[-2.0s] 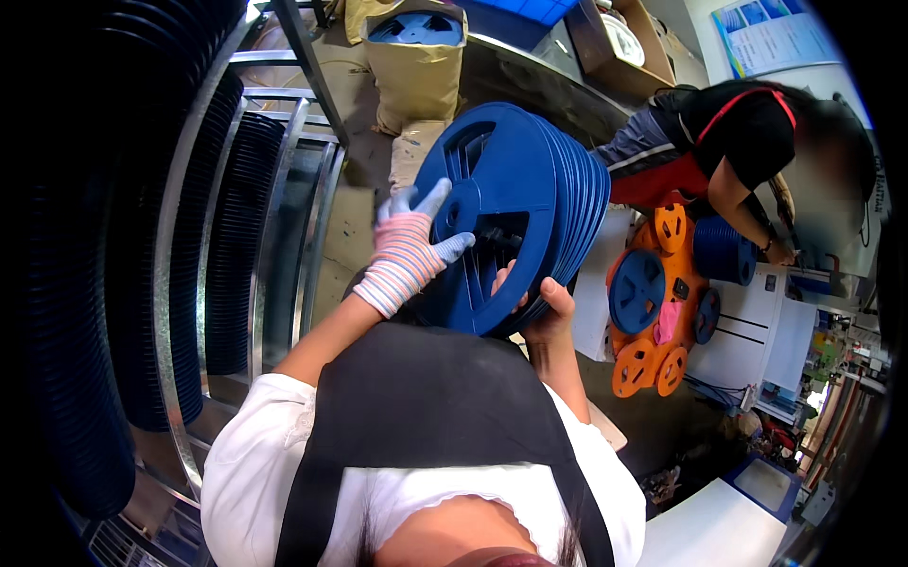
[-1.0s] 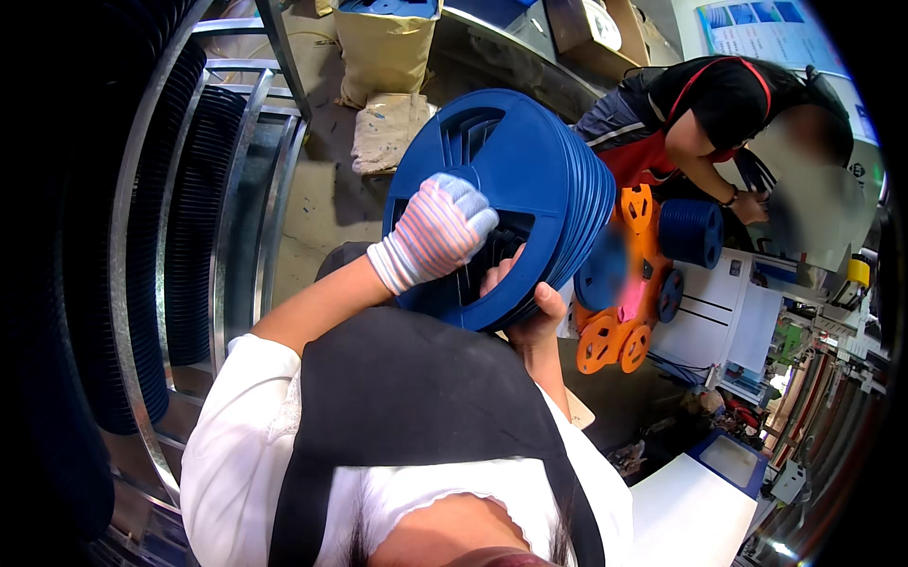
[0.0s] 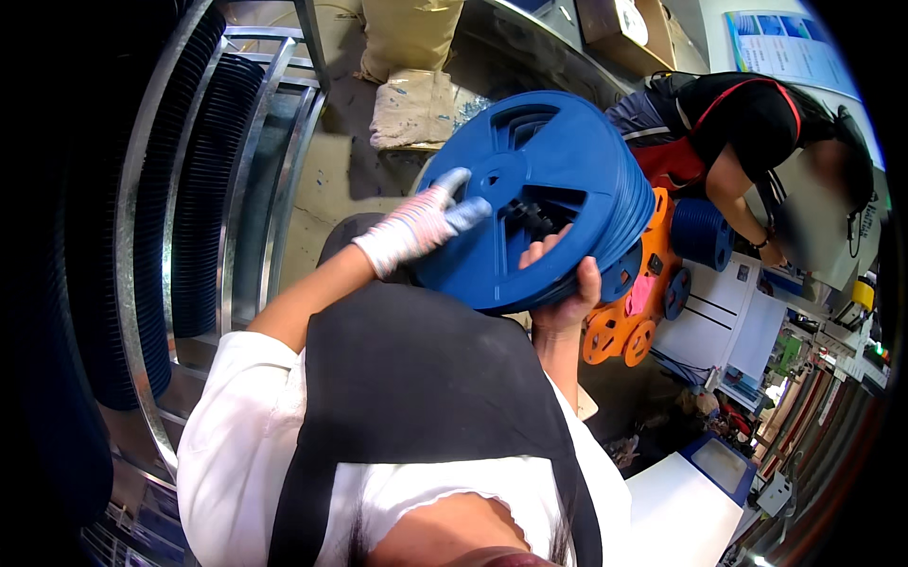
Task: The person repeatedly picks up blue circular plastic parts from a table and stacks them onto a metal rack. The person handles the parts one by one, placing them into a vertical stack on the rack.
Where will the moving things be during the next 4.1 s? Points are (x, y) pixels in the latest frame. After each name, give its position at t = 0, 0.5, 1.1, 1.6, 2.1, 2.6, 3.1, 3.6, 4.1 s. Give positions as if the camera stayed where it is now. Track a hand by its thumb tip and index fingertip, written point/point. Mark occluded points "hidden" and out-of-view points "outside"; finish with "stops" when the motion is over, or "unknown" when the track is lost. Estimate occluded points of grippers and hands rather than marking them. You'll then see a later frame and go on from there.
stack of blue plastic reels: (542, 206) (548, 221) (561, 234) (563, 225) (591, 244) (573, 230) (570, 240) (570, 224) (571, 222)
bunch of blue plastic reels: hidden (363, 129) (396, 132) (327, 121) (502, 195) (425, 124) (413, 120) (365, 111) (367, 123)
left hand: (482, 210)/(454, 169) (336, 149)/(403, 149) (353, 129)/(422, 138) (316, 135)/(371, 128) (474, 224)/(470, 156) (435, 164)/(464, 151) (372, 124)/(448, 129) (321, 130)/(382, 111) (357, 146)/(405, 126)
right hand: (590, 262)/(556, 242) (613, 277)/(581, 262) (638, 322)/(612, 313) (629, 337)/(600, 323) (625, 303)/(580, 285) (611, 264)/(581, 249) (650, 303)/(625, 293) (633, 333)/(612, 317) (640, 329)/(616, 312)

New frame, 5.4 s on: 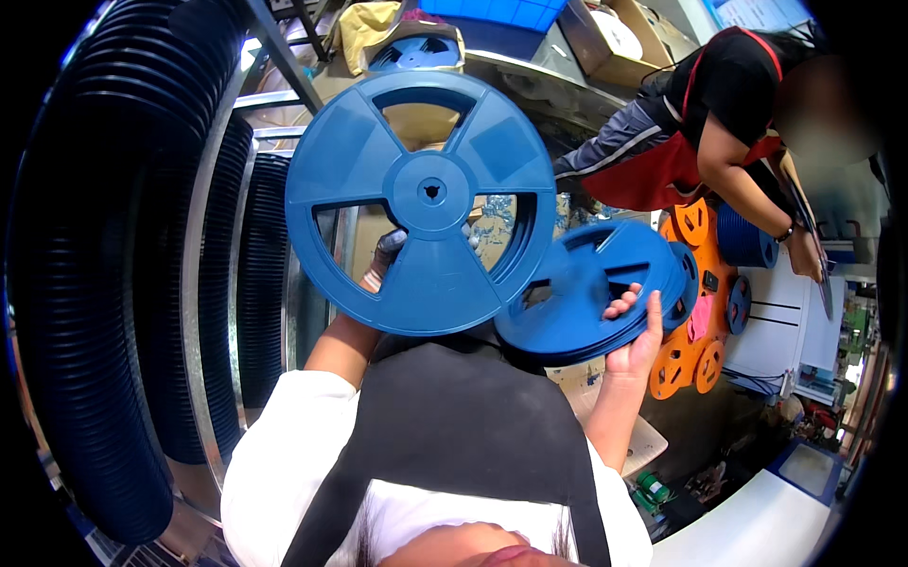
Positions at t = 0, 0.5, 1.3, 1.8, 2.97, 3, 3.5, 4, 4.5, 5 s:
stack of blue plastic reels: (593, 289) (592, 341) (561, 291) (538, 244) (467, 209) (467, 210) (454, 206) (440, 202) (445, 197) (455, 190)
bunch of blue plastic reels: (421, 201) (437, 200) (374, 209) (228, 332) (108, 187) (107, 187) (108, 221) (102, 208) (110, 176) (120, 160)
left hand: (394, 234)/(450, 215) (408, 214)/(467, 206) (396, 219)/(422, 192) (288, 342)/(248, 320) (141, 159)/(109, 165) (141, 159)/(110, 164) (151, 191)/(126, 188) (154, 188)/(134, 181) (140, 169)/(118, 166) (124, 167)/(124, 172)
right hand: (655, 292)/(635, 287) (658, 345)/(645, 333) (613, 286)/(597, 282) (572, 223)/(558, 224) (499, 179)/(485, 185) (498, 179)/(484, 186) (480, 174)/(467, 182) (466, 169)/(453, 177) (465, 164)/(455, 172) (476, 157)/(464, 165)

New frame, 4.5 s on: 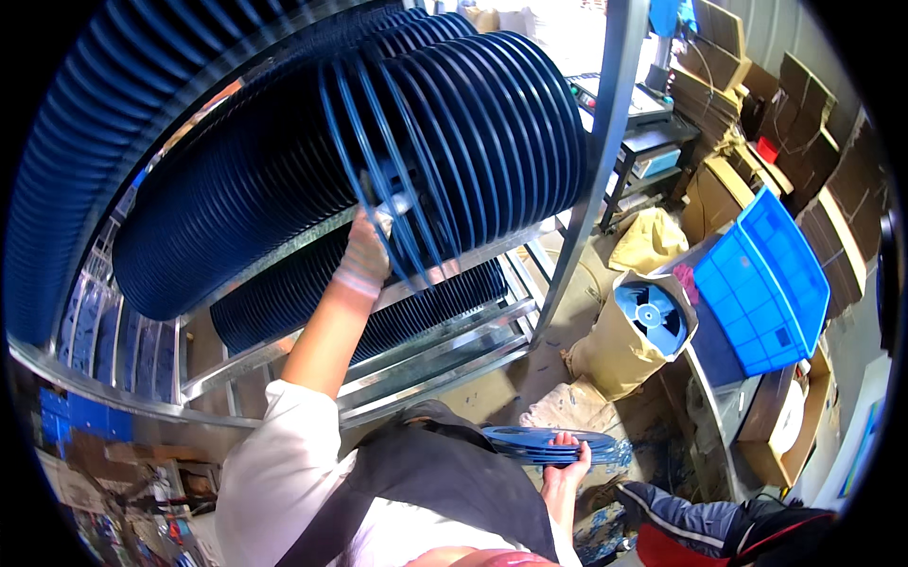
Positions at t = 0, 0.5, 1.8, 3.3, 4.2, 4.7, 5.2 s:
stack of blue plastic reels: (550, 445) (561, 448) (535, 565) outside outside outside outside
bunch of blue plastic reels: (389, 173) (409, 161) hidden hidden hidden hidden hidden
left hand: (410, 205)/(401, 170) (404, 177)/(405, 165) (507, 451)/(530, 435) (507, 481)/(535, 471) (512, 506)/(541, 495) (513, 513)/(540, 506) (520, 520)/(546, 513)
right hand: (587, 442)/(576, 438) (598, 446)/(586, 440) (548, 565)/(539, 565) outside outside outside outside

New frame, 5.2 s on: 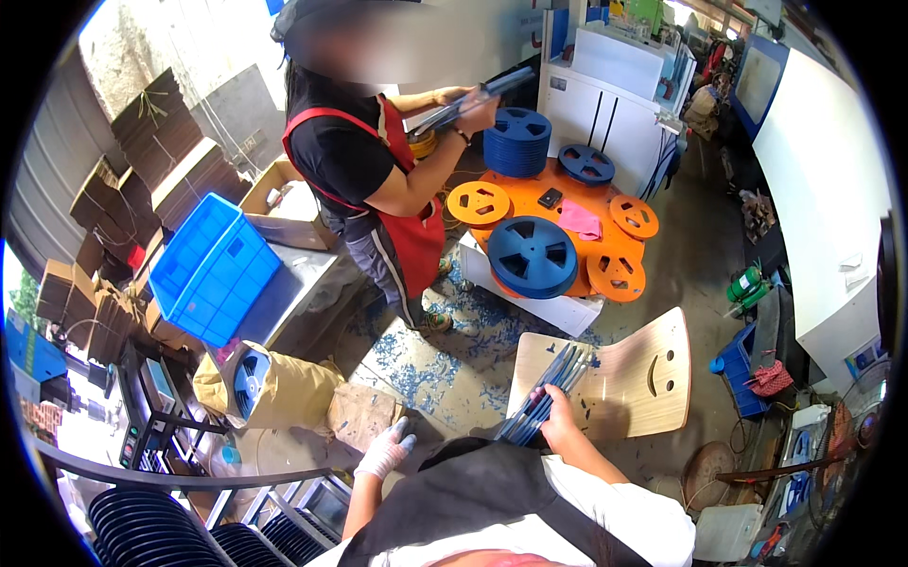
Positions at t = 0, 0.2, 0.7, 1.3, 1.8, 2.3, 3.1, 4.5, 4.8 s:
stack of blue plastic reels: (545, 397) (538, 394) (535, 396) (523, 388) (527, 383) (519, 377) (504, 367) (462, 334) (471, 331)
left hand: (414, 439)/(403, 418) (416, 439)/(407, 418) (410, 439)/(400, 419) (405, 443)/(395, 422) (415, 435)/(403, 417) (418, 440)/(405, 421) (289, 447)/(294, 430) (360, 424)/(349, 408) (376, 406)/(362, 391)
right hand: (548, 385)/(544, 387) (546, 386)/(542, 385) (543, 388)/(538, 387) (532, 382)/(528, 382) (534, 378)/(530, 379) (528, 370)/(523, 371) (516, 368)/(509, 368) (543, 338)/(521, 331) (541, 347)/(520, 338)

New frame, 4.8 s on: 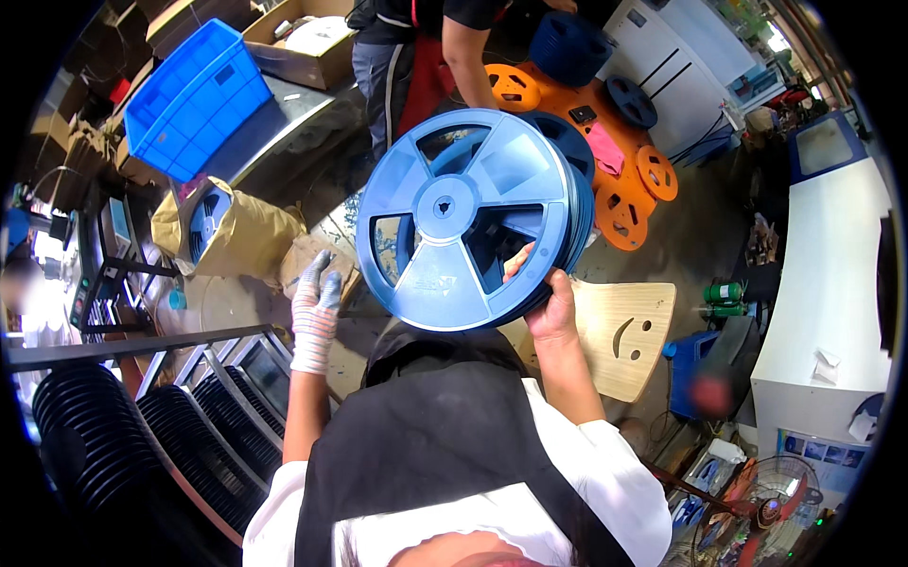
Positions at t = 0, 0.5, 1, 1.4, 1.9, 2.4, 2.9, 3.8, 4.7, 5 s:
stack of blue plastic reels: (474, 220) (451, 242) (493, 262) (497, 265) (502, 268) (494, 264) (482, 259) (473, 251) (431, 224) (404, 235)
bunch of blue plastic reels: hidden (417, 234) (296, 259) (307, 255) (321, 250) (315, 260) (301, 268) (293, 257) (270, 291) (243, 331)
left hand: (336, 275)/(325, 254) (417, 264)/(419, 255) (284, 281)/(321, 254) (284, 291)/(321, 261) (293, 282)/(333, 253) (293, 295)/(332, 267) (279, 305)/(316, 277) (271, 291)/(313, 249) (257, 318)/(293, 274) (232, 365)/(257, 310)
right hand: (547, 269)/(526, 247) (438, 275)/(429, 261) (504, 235)/(490, 240) (526, 249)/(517, 247) (529, 260)/(522, 251) (512, 260)/(506, 254) (498, 256)/(492, 248) (507, 245)/(495, 235) (528, 234)/(502, 219) (517, 241)/(487, 225)

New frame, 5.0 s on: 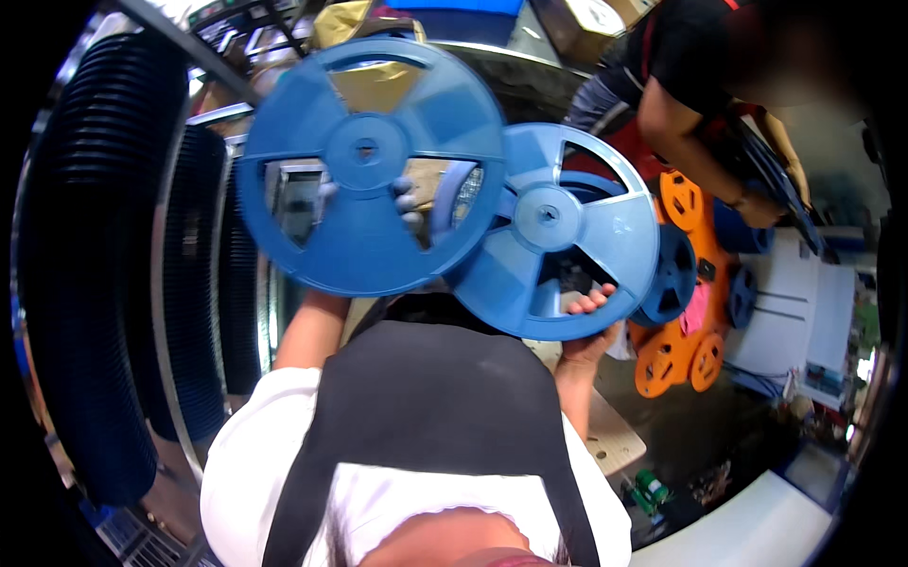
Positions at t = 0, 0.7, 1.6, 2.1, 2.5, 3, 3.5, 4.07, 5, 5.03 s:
stack of blue plastic reels: (550, 230) (545, 227) (560, 278) (571, 261) (556, 240) (622, 213) (592, 209) (582, 203) (590, 227) (577, 207)
bunch of blue plastic reels: (370, 166) (490, 223) (402, 188) (332, 170) (326, 174) (368, 166) (371, 176) (370, 180) (484, 186) (486, 186)
left hand: (330, 181)/(398, 162) (473, 261)/(474, 209) (366, 199)/(431, 199) (310, 194)/(371, 171) (337, 213)/(364, 193) (374, 191)/(392, 175) (382, 202)/(397, 185) (397, 216)/(398, 189) (486, 224)/(499, 214) (495, 229)/(508, 221)
right hand: (618, 322)/(610, 288) (507, 289)/(503, 259) (615, 316)/(586, 302) (646, 357)/(617, 319) (647, 335)/(617, 300) (645, 264)/(612, 243) (652, 303)/(608, 265) (666, 315)/(629, 271) (569, 299)/(559, 282) (548, 288)/(545, 270)

